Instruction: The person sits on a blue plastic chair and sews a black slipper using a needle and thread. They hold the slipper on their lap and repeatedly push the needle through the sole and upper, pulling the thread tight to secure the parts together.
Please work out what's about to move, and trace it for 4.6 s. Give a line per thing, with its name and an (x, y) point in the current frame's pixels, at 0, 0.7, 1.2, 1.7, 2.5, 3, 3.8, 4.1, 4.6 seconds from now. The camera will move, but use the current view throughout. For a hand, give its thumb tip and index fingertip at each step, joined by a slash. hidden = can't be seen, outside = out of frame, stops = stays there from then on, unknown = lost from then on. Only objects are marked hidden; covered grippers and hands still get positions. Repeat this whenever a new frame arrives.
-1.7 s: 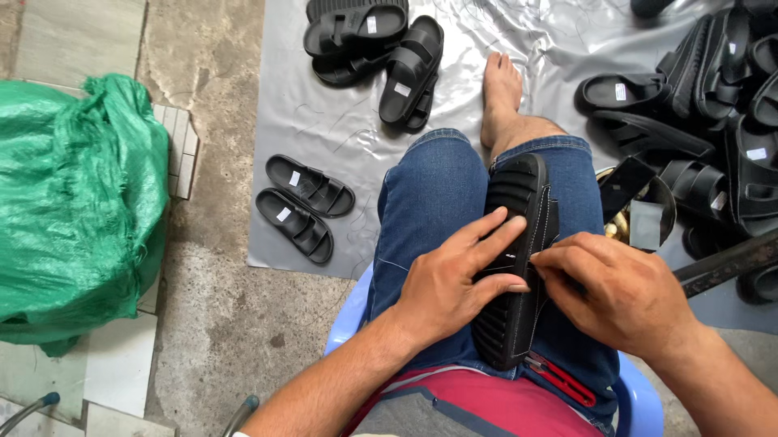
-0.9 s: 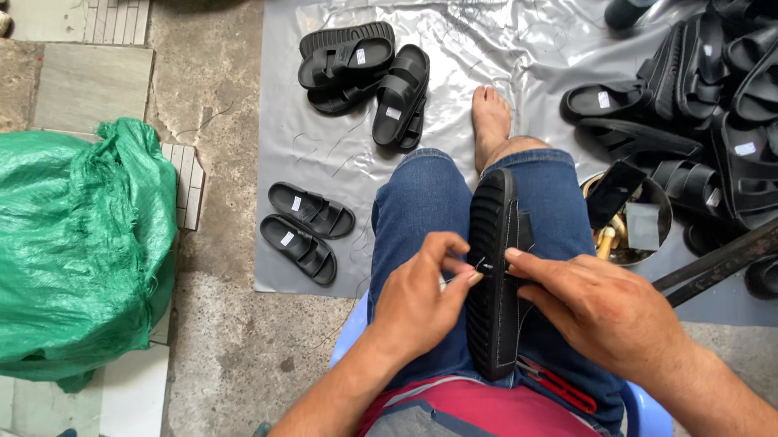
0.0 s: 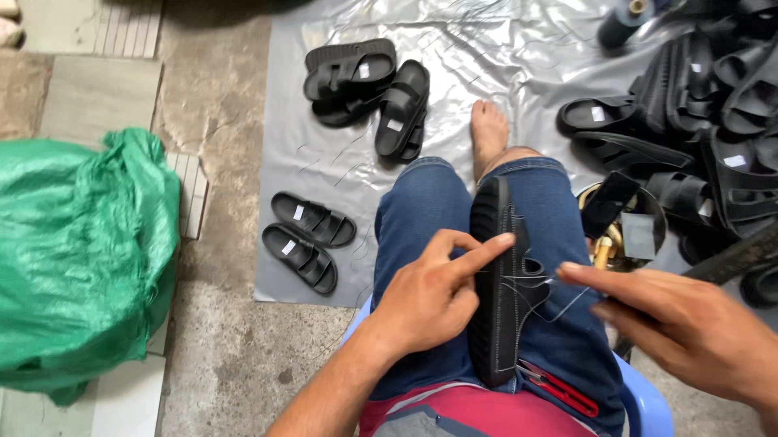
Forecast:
sewing awl needle: (562, 280) (565, 293) (552, 289) (541, 286) (546, 279) (517, 269) (522, 266) (523, 264) (513, 263)
thin pale thread: (545, 297) (529, 289) (533, 295) (519, 290) (494, 275) (489, 274) hidden hidden (487, 291)
left hand: (461, 289)/(508, 236) (507, 296)/(516, 286) (504, 315)/(509, 309) (467, 301)/(477, 290) (451, 287)/(465, 276) (499, 296)/(497, 227) (511, 290)/(515, 226) (521, 290)/(521, 225) (460, 320)/(467, 315)
right hand: (605, 318)/(566, 270) (542, 287)/(547, 288) (648, 267)/(655, 289) (549, 279)/(535, 268) (543, 304)/(541, 273) (561, 288)/(518, 262) (551, 274)/(527, 260) (538, 271)/(533, 260) (543, 285)/(525, 260)

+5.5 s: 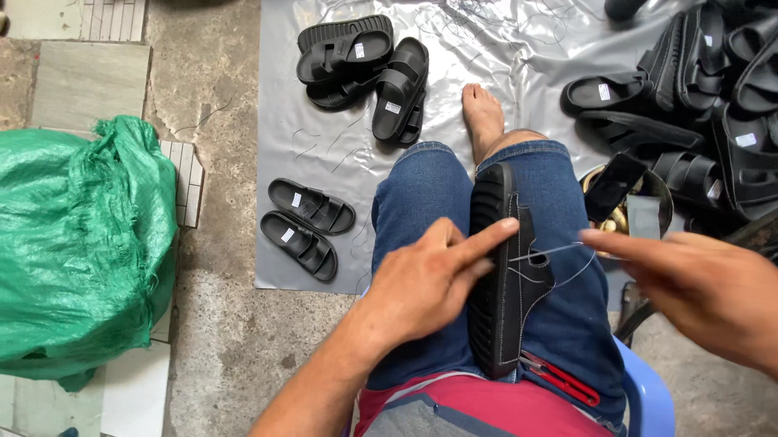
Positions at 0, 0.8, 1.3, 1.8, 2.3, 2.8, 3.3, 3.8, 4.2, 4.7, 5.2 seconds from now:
black slipper with white stitching: (501, 269) (511, 272) (512, 275) (511, 283) (519, 289) (517, 283) (516, 282) (518, 282) (518, 279) (516, 278) (508, 270)
sewing awl needle: (582, 244) (564, 281) (634, 296) (557, 305) (563, 298) (570, 290) (576, 282) (548, 266) (525, 264) stops
thin pale thread: (550, 257) (536, 271) (539, 289) (514, 294) (592, 262) (527, 282) (528, 271) (453, 276) (500, 272) hidden hidden
left hand: (485, 268)/(510, 218) (517, 287)/(525, 278) (500, 301)/(509, 292) (504, 310)/(515, 304) (510, 312)/(520, 308) (458, 305)/(468, 291) (505, 316)/(505, 251) (353, 230)/(359, 274) (512, 292)/(519, 226) (511, 287)/(512, 218) (515, 284)/(513, 215)
right hand: (639, 275)/(589, 236) (557, 277)/(578, 298) (581, 290)/(576, 293) (513, 313)/(519, 311) outside (560, 274)/(557, 261) (548, 278)/(542, 268) (594, 290)/(546, 253) (573, 284)/(528, 260) (561, 292)/(527, 258) (550, 269)/(529, 255)

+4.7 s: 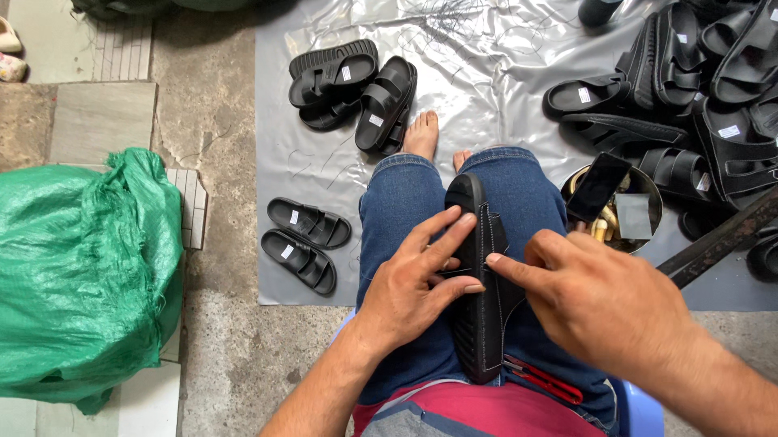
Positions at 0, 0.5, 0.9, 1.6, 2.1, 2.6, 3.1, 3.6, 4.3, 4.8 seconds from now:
sewing awl needle: (491, 266) (488, 262) (492, 262) (489, 261) (544, 251) (515, 269) (559, 283) (549, 274) (534, 260) (499, 267)
thin pale thread: hidden hidden hidden (472, 265) (534, 267) (494, 268) (501, 287) (496, 277) (492, 254) (421, 268)
left hand: (475, 288)/(469, 222) (479, 285)/(472, 219) (466, 282)/(449, 226) (467, 280)/(459, 242) (481, 286)/(488, 224) (477, 267)/(482, 263) (477, 301)/(481, 293) (441, 286)/(448, 256) (447, 286)/(469, 246) (337, 236)/(325, 219)
right hand: (525, 290)/(491, 260) (514, 269)/(492, 256) (512, 274)/(502, 258) (516, 281)/(495, 251) (593, 283)/(552, 241) (512, 278)/(504, 275) (518, 299)/(521, 306) (525, 270)/(523, 264) (504, 258)/(502, 245) (540, 282)/(499, 258)

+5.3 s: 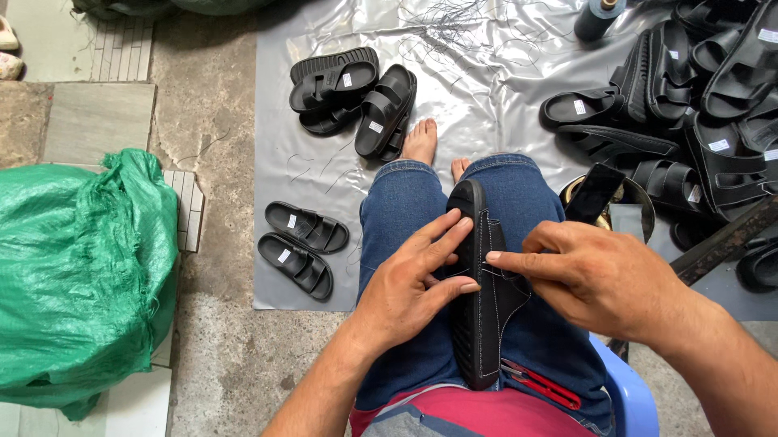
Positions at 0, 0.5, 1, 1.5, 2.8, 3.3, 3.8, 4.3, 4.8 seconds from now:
sewing awl needle: (495, 269) (492, 263) (492, 263) (486, 260) (549, 227) (521, 268) (518, 294) (509, 286) hidden
thin pale thread: hidden hidden hidden hidden (515, 257) (522, 281) (491, 281) (487, 279) (499, 300)
left hand: (470, 288)/(468, 223) (479, 282)/(473, 222) (478, 285)/(453, 211) (444, 298)/(447, 295) (454, 303)/(447, 236) (503, 283)/(506, 266) (473, 279)/(474, 274) (466, 289)/(471, 279) (484, 311)/(486, 307)
right hand: (529, 277)/(491, 258) (516, 268)/(494, 255) (507, 274)/(501, 259) (516, 284)/(493, 261) (591, 261)/(554, 224) (570, 297)/(532, 245) (511, 316)/(510, 271) (505, 296)/(511, 298) (513, 304)/(515, 295)

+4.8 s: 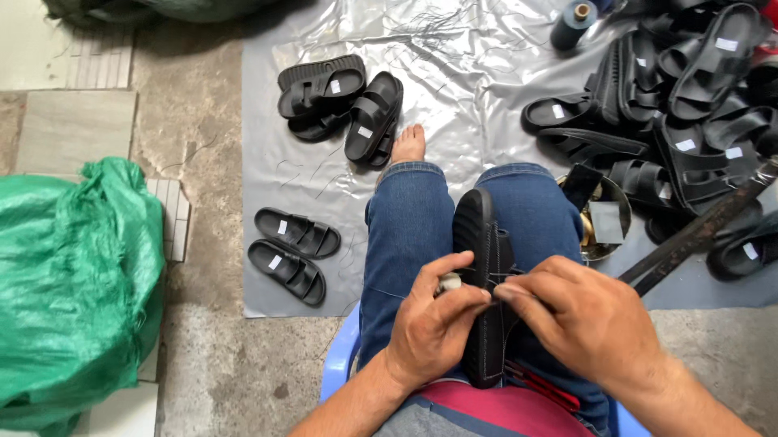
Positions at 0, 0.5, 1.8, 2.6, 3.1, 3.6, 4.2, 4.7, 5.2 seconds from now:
sewing awl needle: hidden hidden hidden (491, 265) (495, 265) (494, 259) (486, 255) (483, 259) (529, 253)
thin pale thread: (496, 291) (508, 300) hidden hidden hidden hidden (457, 282) (470, 264) (512, 261)
left hand: (483, 301)/(485, 297) (475, 308)/(481, 301) (455, 288)/(472, 245) (471, 290)/(471, 232) (476, 286)/(476, 231) (484, 281)/(481, 231) (430, 307)/(435, 305) (460, 280)/(470, 226) (482, 290)/(501, 229)
right hand: (508, 295)/(509, 286) (686, 234)/(675, 258) (495, 259)/(497, 248) (535, 280)/(492, 258) (527, 279)/(496, 259) (519, 265)/(500, 254) (514, 273)/(492, 253) (513, 281)/(487, 248) (575, 284)/(537, 239)

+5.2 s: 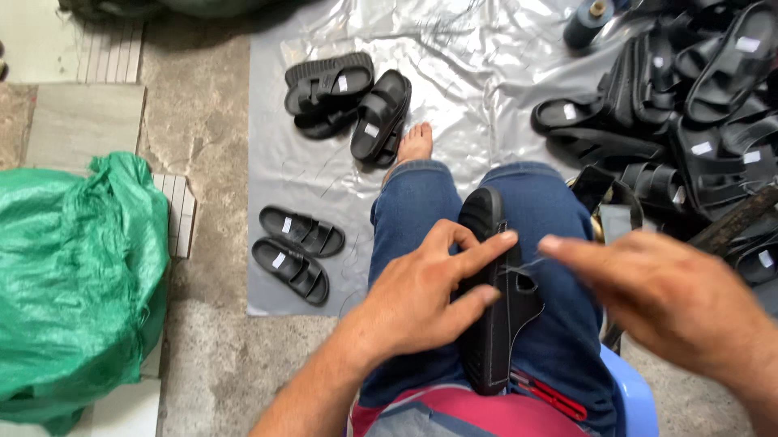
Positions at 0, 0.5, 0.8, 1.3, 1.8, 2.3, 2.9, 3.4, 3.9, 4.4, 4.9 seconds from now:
sewing awl needle: (541, 259) (546, 274) (552, 283) (562, 297) (536, 264) (536, 269) (536, 274) (501, 266) (504, 265) (502, 260) (497, 252)
thin pale thread: (523, 267) (512, 271) (503, 278) (509, 285) (507, 279) (464, 277) (470, 264) hidden hidden hidden (470, 269)
left hand: (491, 297)/(512, 234) (510, 280)/(510, 266) (493, 301)/(496, 294) (489, 305)/(495, 297) (443, 288)/(456, 266) (385, 324)/(431, 323) (430, 279)/(443, 257) (471, 285)/(468, 221) (480, 286)/(481, 224) (489, 285)/(487, 223) (446, 282)/(448, 275)
right hand: (588, 292)/(550, 245) (525, 282)/(511, 260) (515, 284)/(509, 264) (516, 306)/(529, 323) (527, 273)/(529, 257) (506, 260)/(506, 247) (527, 292)/(526, 275) (545, 280)/(503, 256) (544, 280)/(503, 256) (529, 263)/(508, 254) (523, 270)/(509, 253)

